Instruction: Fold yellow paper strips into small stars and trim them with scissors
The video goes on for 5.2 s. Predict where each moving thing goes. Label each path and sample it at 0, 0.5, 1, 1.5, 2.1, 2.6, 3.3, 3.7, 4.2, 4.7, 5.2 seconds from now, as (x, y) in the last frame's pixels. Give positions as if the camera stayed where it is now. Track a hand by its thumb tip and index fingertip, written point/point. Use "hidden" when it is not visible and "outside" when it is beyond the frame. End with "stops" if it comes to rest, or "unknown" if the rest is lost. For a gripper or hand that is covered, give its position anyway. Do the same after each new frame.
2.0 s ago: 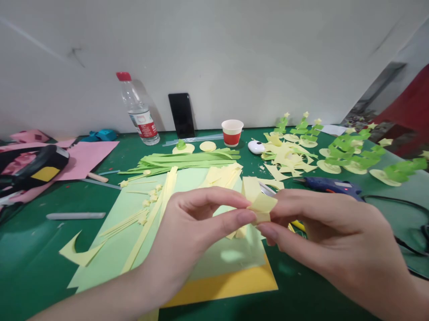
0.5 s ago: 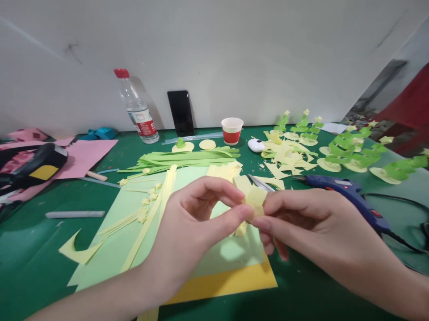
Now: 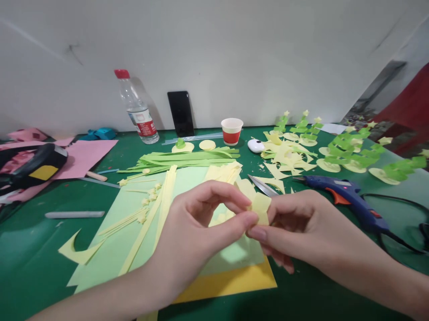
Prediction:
yellow paper strip: (259, 207) (266, 204) (260, 202) (251, 197) (272, 212) (260, 210) (261, 213) (267, 218) (264, 214) (257, 203) (257, 206)
left hand: (253, 216)/(249, 212) (261, 215)/(249, 212) (256, 211)/(258, 228) (251, 207)/(249, 218) (276, 241)/(275, 228) (255, 216)/(257, 232) (250, 216)/(256, 232) (249, 218)/(273, 240) (259, 217)/(269, 227) (256, 217)/(261, 201) (252, 207)/(254, 219)
right hand: (235, 228)/(244, 238) (248, 241)/(279, 265) (239, 222)/(260, 261) (251, 215)/(261, 251) (267, 230)/(300, 266) (267, 223)/(303, 259) (249, 241)/(281, 265) (266, 237)/(297, 274) (251, 244)/(278, 261) (253, 226)/(275, 227) (256, 216)/(266, 232)

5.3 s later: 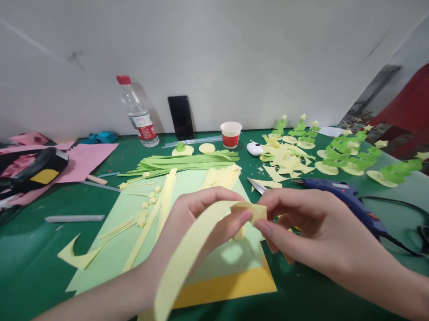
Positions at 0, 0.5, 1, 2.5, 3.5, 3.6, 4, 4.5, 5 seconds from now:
yellow paper strip: (255, 212) (253, 230) (259, 236) (254, 219) (252, 213) (251, 214) (247, 215) (254, 205) (249, 207)
left hand: (252, 214)/(251, 224) (233, 218)/(260, 248) (221, 227)/(269, 253) (246, 224)/(234, 237) (246, 212)/(239, 257) (245, 212)/(239, 259) (244, 217)/(235, 266) (260, 214)/(256, 224) (244, 204)/(249, 227)
right hand: (253, 221)/(261, 239) (253, 224)/(244, 231) (241, 241)/(258, 243) (254, 225)/(254, 236) (255, 213)/(262, 230) (256, 208)/(267, 214) (253, 217)/(251, 231) (254, 211)/(263, 228) (249, 213)/(254, 214)

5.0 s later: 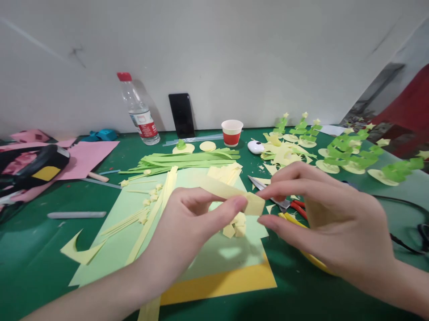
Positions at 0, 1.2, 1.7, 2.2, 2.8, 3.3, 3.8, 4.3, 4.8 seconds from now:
yellow paper strip: (251, 203) (254, 212) (263, 213) (267, 221) (255, 206) (254, 206) (250, 203) (255, 209) (261, 225)
left hand: (246, 200)/(250, 223) (247, 211)/(262, 221) (243, 210)/(279, 224) (237, 222)/(259, 232) (255, 212)/(257, 240) (254, 213)/(252, 245) (251, 208)/(254, 240) (255, 215)/(258, 254) (266, 227)/(263, 254)
right hand: (250, 209)/(256, 209) (252, 218)/(268, 247) (259, 224)/(278, 257) (262, 227)/(292, 268) (252, 214)/(261, 221) (250, 225)/(263, 224) (244, 220)/(253, 214) (254, 212)/(263, 237) (265, 216)/(253, 227)

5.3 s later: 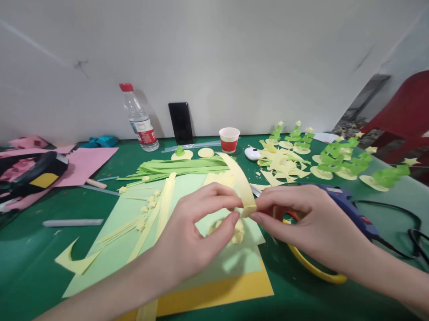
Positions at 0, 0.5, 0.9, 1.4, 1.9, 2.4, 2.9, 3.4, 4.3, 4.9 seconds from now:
yellow paper strip: (248, 208) (244, 213) (240, 208) (243, 213) (245, 217) (251, 216) (250, 218) (245, 220) (248, 236) (249, 212)
left hand: (234, 208)/(249, 221) (242, 213)/(249, 223) (240, 204)/(239, 221) (245, 208)/(244, 210) (250, 222)/(243, 222) (251, 225)/(253, 237) (251, 226)/(255, 243) (254, 228)/(256, 268) (267, 253)/(251, 292) (220, 210)/(247, 229)
right hand: (253, 211)/(253, 230) (248, 211)/(250, 229) (257, 208)/(246, 208) (237, 238)/(235, 231) (240, 236)/(238, 227) (259, 213)/(259, 230) (251, 219)/(256, 232) (235, 230)/(246, 229) (255, 226)/(246, 240) (244, 218)/(256, 231)

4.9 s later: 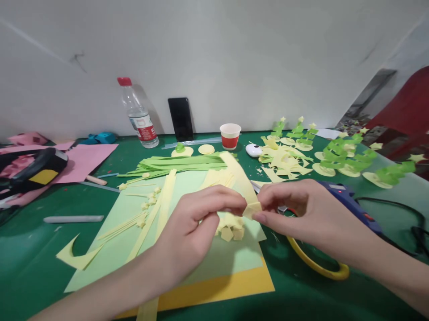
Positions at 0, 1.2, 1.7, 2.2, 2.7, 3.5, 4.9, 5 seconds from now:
yellow paper strip: (251, 209) (250, 215) (261, 231) (253, 207) (248, 215) (254, 208) (250, 215) (250, 212)
left hand: (221, 206)/(249, 225) (245, 212)/(252, 224) (246, 221)/(268, 236) (250, 215)/(250, 214) (249, 218)/(244, 266) (239, 210)/(252, 223) (252, 217)/(252, 226) (249, 212)/(248, 224)
right hand: (246, 214)/(259, 228) (246, 218)/(262, 251) (244, 220)/(254, 265) (254, 206)/(258, 225) (258, 213)/(246, 229) (263, 207)/(260, 229) (247, 221)/(259, 244) (243, 222)/(263, 244)

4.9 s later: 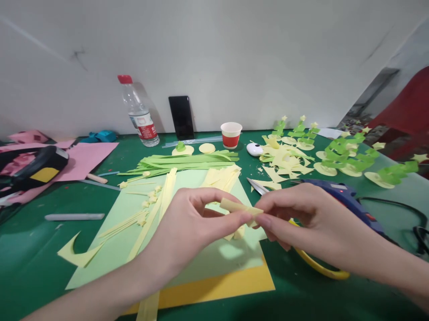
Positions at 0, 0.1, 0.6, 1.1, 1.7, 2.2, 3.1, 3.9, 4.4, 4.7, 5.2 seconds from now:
yellow paper strip: (251, 214) (251, 211) (264, 228) (255, 208) (256, 210) (258, 242) (271, 255) (260, 214) (265, 224) (264, 226) (265, 228)
scissors with red and yellow handles: (292, 220) (292, 220) (292, 220) (292, 220) (292, 220) (292, 220) (289, 210) (302, 230) (316, 252) (315, 252) (320, 248)
left hand: (254, 216)/(254, 225) (251, 211)/(249, 223) (244, 222)/(263, 239) (249, 212)/(259, 224) (226, 210)/(253, 223) (266, 248)/(248, 284) (277, 257)/(258, 290) (269, 217)/(262, 247) (279, 234)/(272, 256) (276, 238)/(273, 259) (277, 235)/(268, 266)
right hand: (248, 220)/(261, 243) (245, 221)/(264, 243) (256, 216)/(279, 263) (252, 218)/(271, 248) (246, 223)/(270, 234) (266, 245)/(281, 263) (312, 235)/(296, 207) unknown

